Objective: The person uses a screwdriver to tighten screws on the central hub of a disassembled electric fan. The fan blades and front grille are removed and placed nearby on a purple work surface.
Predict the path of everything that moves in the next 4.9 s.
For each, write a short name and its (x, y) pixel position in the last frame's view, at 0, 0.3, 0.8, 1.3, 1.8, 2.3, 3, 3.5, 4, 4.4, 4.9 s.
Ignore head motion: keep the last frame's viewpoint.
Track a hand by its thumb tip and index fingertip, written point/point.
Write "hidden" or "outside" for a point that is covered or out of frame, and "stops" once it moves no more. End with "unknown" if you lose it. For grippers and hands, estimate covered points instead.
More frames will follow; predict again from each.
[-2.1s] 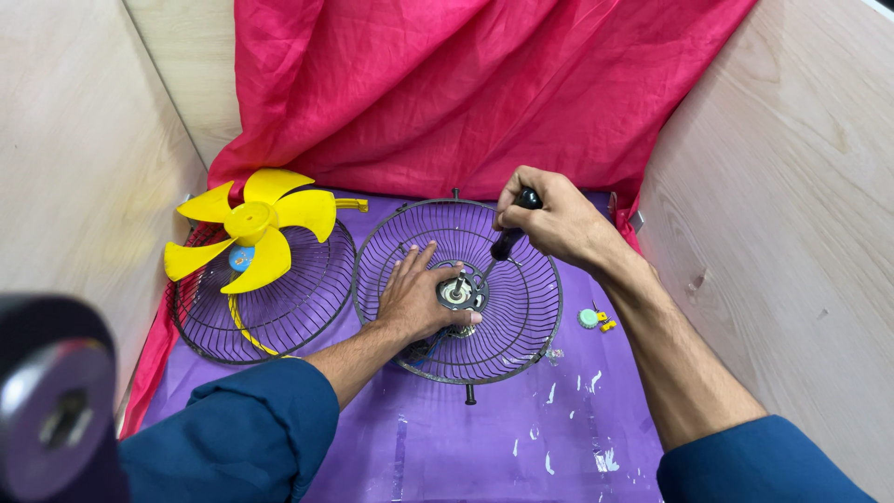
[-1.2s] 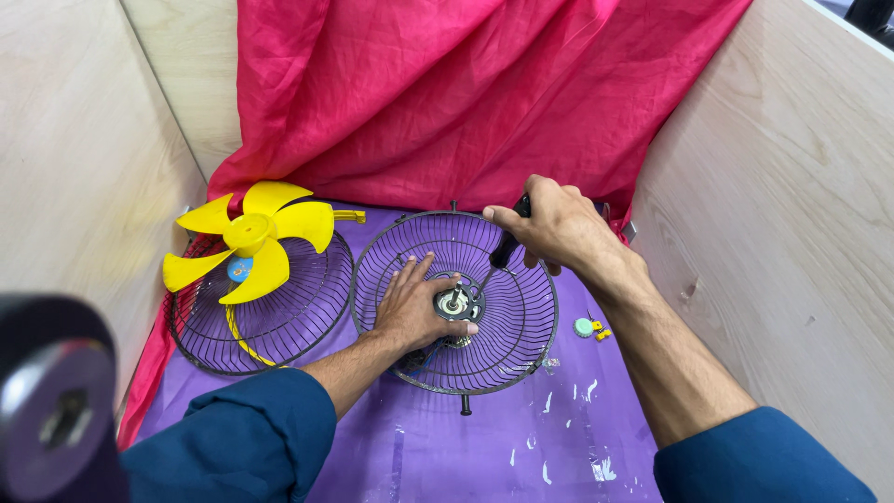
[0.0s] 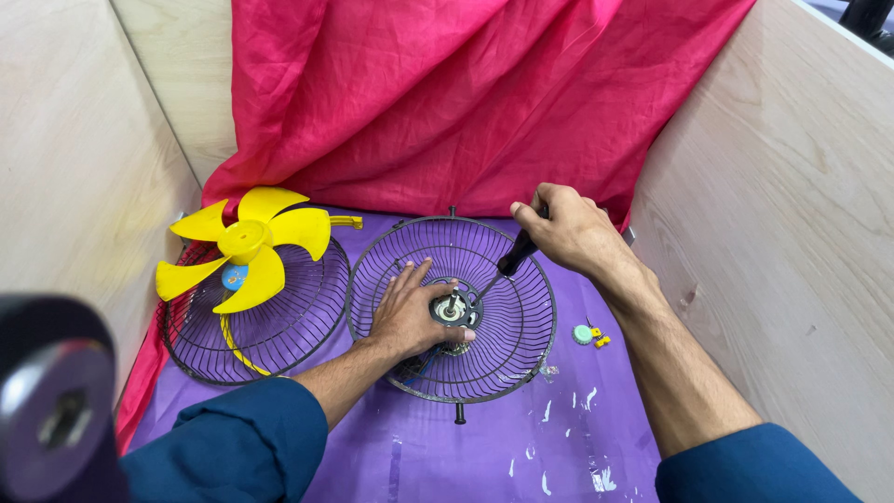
right hand: (515, 211)/(534, 222) (498, 245)/(519, 238) (495, 222)/(524, 230) (500, 218)/(527, 230) (499, 242)/(515, 234) (493, 225)/(516, 217) (499, 219)/(517, 225) (503, 218)/(519, 225) (504, 223)/(514, 218) (506, 225)/(517, 212) (490, 222)/(518, 216)

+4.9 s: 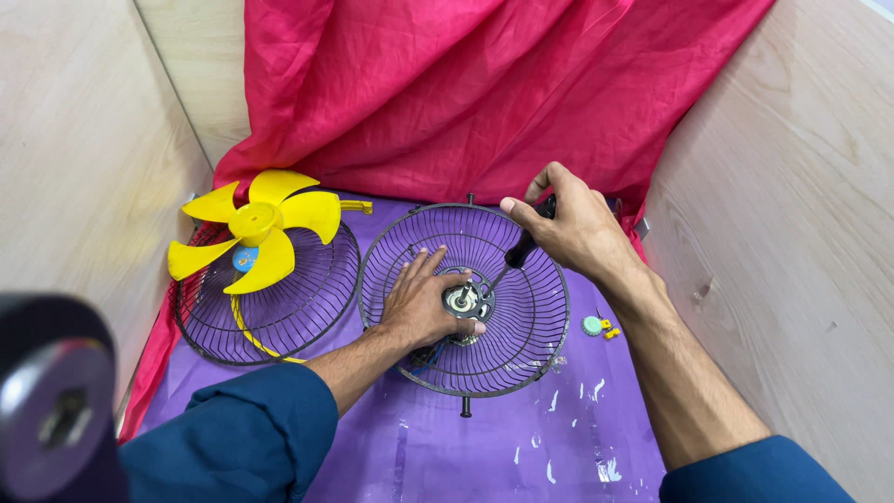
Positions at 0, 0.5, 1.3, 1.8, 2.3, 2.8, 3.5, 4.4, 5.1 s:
right hand: (508, 210)/(537, 204) (510, 213)/(531, 214) (520, 215)/(533, 213) (519, 217)/(531, 214) (519, 220)/(524, 207) (517, 222)/(543, 212) (511, 225)/(530, 216) (493, 221)/(525, 214) (540, 154)/(531, 207)

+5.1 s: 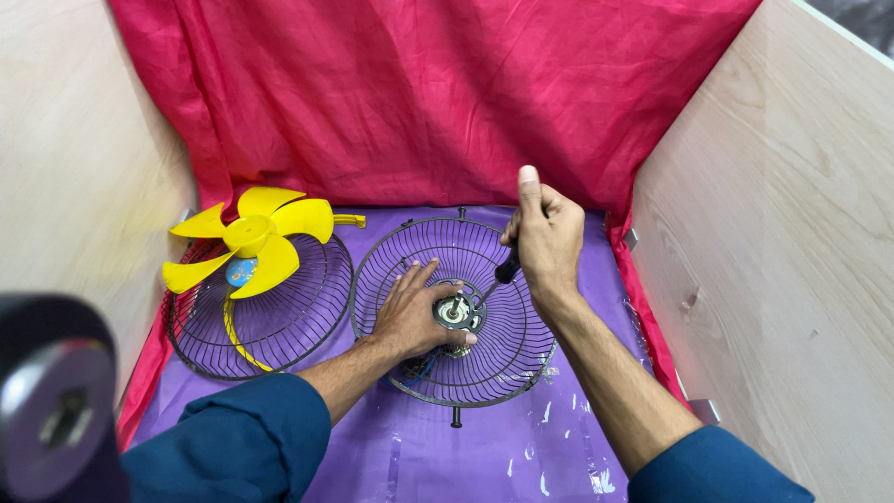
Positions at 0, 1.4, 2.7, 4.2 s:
right hand: (522, 169)/(516, 219) (502, 185)/(501, 217) (497, 202)/(506, 239) (521, 190)/(521, 224)

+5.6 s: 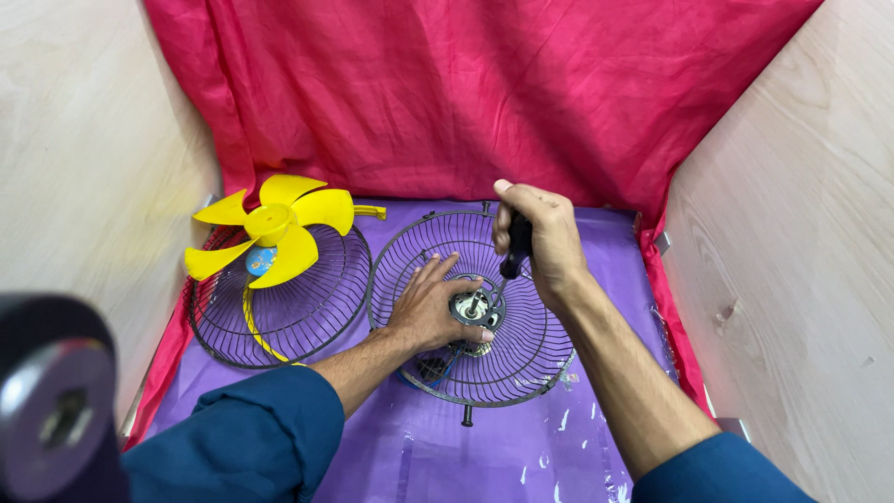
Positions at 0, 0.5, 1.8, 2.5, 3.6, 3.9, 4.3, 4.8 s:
right hand: (505, 185)/(512, 222) (506, 186)/(518, 225) (547, 168)/(540, 201) (507, 186)/(530, 229) (492, 233)/(521, 232) (512, 238)/(537, 234) (512, 249)/(523, 245) (527, 242)/(534, 241)

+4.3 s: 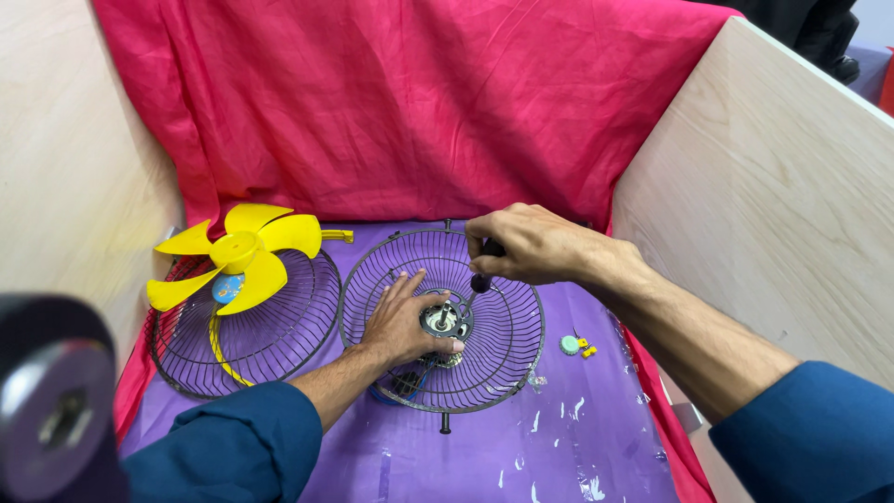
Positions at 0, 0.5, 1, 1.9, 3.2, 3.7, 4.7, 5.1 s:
right hand: (476, 266)/(486, 261) (489, 258)/(496, 257) (488, 260)/(500, 257) (473, 270)/(476, 249) (482, 260)/(496, 256) (471, 256)/(482, 250) (467, 263)/(461, 240) (483, 271)/(496, 264)

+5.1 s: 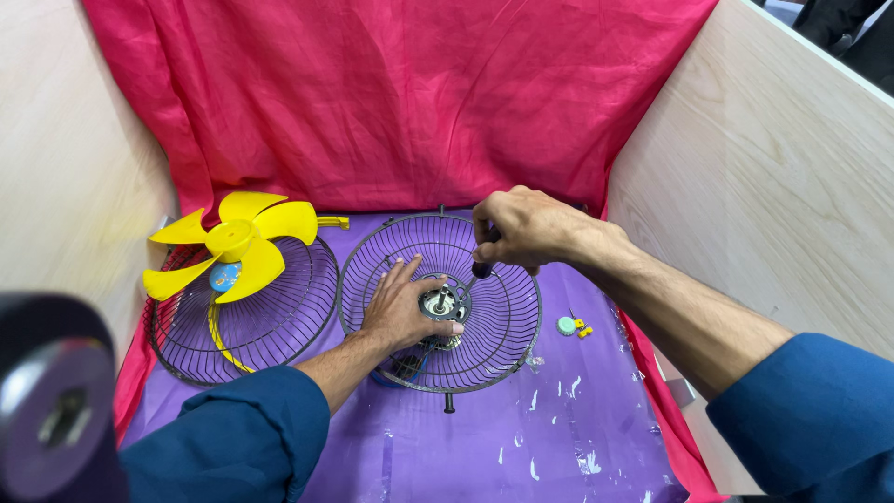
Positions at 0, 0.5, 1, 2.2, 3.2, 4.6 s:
right hand: (482, 254)/(495, 248) (473, 234)/(489, 212) (468, 238)/(481, 229) (473, 243)/(485, 228) (489, 261)/(484, 227) (487, 259)/(478, 241)

